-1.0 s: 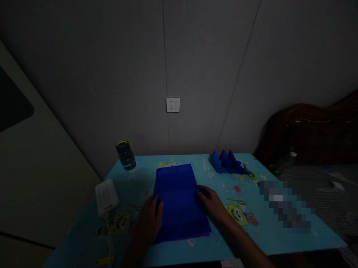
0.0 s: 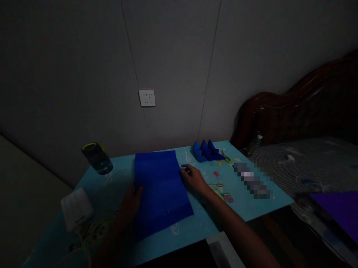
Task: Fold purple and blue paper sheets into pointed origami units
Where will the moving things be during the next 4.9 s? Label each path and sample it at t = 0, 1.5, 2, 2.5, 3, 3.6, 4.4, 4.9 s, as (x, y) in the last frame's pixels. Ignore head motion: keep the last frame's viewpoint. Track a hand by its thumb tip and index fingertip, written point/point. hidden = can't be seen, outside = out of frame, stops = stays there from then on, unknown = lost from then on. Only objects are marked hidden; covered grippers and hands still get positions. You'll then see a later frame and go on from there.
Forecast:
flat dark blue paper sheet: (160, 191) (147, 171) stops
light blue origami paper boat: (198, 153) (162, 171) (166, 180) (171, 182) (170, 183) (170, 184) (168, 181) (164, 185)
left hand: (141, 185)/(139, 179) (156, 178)/(152, 167) (162, 186)/(166, 177) (167, 191)/(169, 177) (166, 188)/(168, 183) (162, 185)/(165, 180) (160, 181)/(159, 171) (155, 180)/(155, 177)
right hand: (182, 170)/(181, 166) (163, 186)/(161, 190) (171, 177)/(170, 173) (172, 179)/(175, 175) (169, 181)/(172, 178) (174, 177)/(172, 179) (175, 170)/(172, 174) (170, 176)/(168, 180)

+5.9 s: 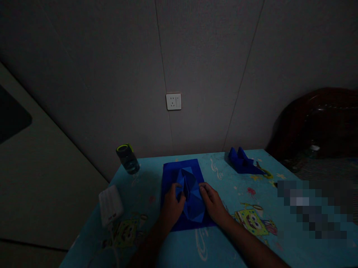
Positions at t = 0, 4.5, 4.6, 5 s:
light blue origami paper boat: (191, 194) (179, 200) (179, 199) (184, 200)
left hand: (182, 192)/(182, 187) (179, 218)/(172, 212) (172, 218)/(170, 212) (164, 217)/(157, 206)
right hand: (200, 187)/(196, 190) (201, 199)/(193, 186) (201, 198)/(194, 185) (207, 204)/(204, 186)

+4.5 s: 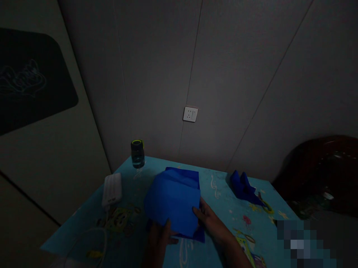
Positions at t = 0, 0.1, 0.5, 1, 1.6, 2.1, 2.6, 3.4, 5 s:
light blue origami paper boat: (175, 202) (175, 200) (177, 203) (177, 206) (179, 205) (183, 203) (188, 188) stops
dark blue origami paper boat: (238, 185) (238, 185) (238, 185) (238, 185) (238, 185) (238, 185) (238, 185) (238, 185) (181, 206)
left hand: (170, 220)/(164, 214) (164, 217)/(162, 213) (158, 214)/(152, 203) (157, 224)/(162, 218) (155, 224)/(159, 216) (154, 229)/(159, 221) (160, 217)/(171, 208) (159, 221)/(172, 210) unknown
right hand: (195, 208)/(189, 194) (195, 207)/(191, 194) (199, 215)/(200, 199) (199, 223)/(203, 203) (203, 223)/(198, 217) (179, 205)/(182, 191) (179, 199)/(181, 192) (167, 178)/(168, 172) (189, 232)/(185, 222)

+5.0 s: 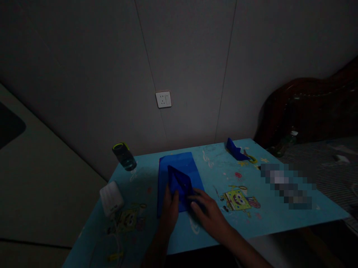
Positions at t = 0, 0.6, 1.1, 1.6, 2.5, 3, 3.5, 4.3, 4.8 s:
dark blue origami paper boat: (180, 187) (193, 194) (192, 193) (187, 195) (186, 201) (193, 198) (197, 194) (191, 185) (179, 187)
right hand: (191, 204)/(186, 198) (196, 193)/(196, 188) (199, 190)/(195, 190) (198, 190)/(195, 193) (195, 199)/(190, 200) (205, 191)/(201, 193) (215, 179)/(211, 178) (225, 171)/(220, 169) (215, 187)/(211, 182)

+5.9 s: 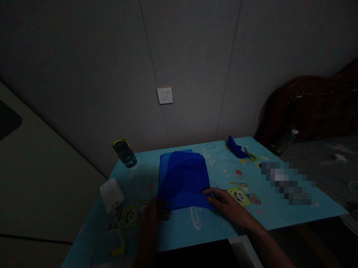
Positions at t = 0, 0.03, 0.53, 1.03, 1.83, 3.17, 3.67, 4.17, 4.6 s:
dark blue origami paper boat: (185, 181) (185, 181) (178, 177) (179, 179) (162, 156) stops
dark blue origami paper boat: (237, 149) (237, 149) (237, 149) (237, 149) (237, 149) (183, 172) (187, 178) (190, 178) (188, 181)
left hand: (158, 195)/(165, 203) (159, 195)/(165, 203) (158, 197)/(158, 200) (177, 167)/(173, 160) (181, 169)/(178, 160) (178, 174)/(177, 172) (180, 181)/(179, 174) (187, 186)/(187, 175) (180, 182)/(179, 170)

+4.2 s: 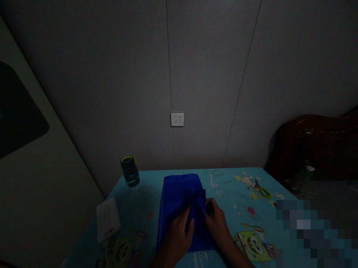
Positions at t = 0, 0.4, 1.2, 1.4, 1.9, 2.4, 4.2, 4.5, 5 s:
dark blue origami paper boat: (197, 210) (195, 214) (191, 215) (192, 211) (195, 220) (192, 199) (183, 223) (185, 222) (186, 217)
left hand: (192, 221)/(193, 206) (185, 213)/(184, 199) (182, 206)/(178, 208) (173, 204)/(173, 198) (168, 203)/(167, 198) (158, 196)/(157, 190) (182, 239)/(186, 247) (189, 249)/(187, 254) (186, 252)/(190, 255)
right hand: (200, 206)/(203, 207) (207, 206)/(202, 204) (202, 214)/(195, 206) (209, 204)/(204, 199) (212, 203)/(204, 201) (224, 194)/(217, 193) (218, 250)/(209, 225) (215, 242)/(210, 229) (218, 233)/(211, 221)

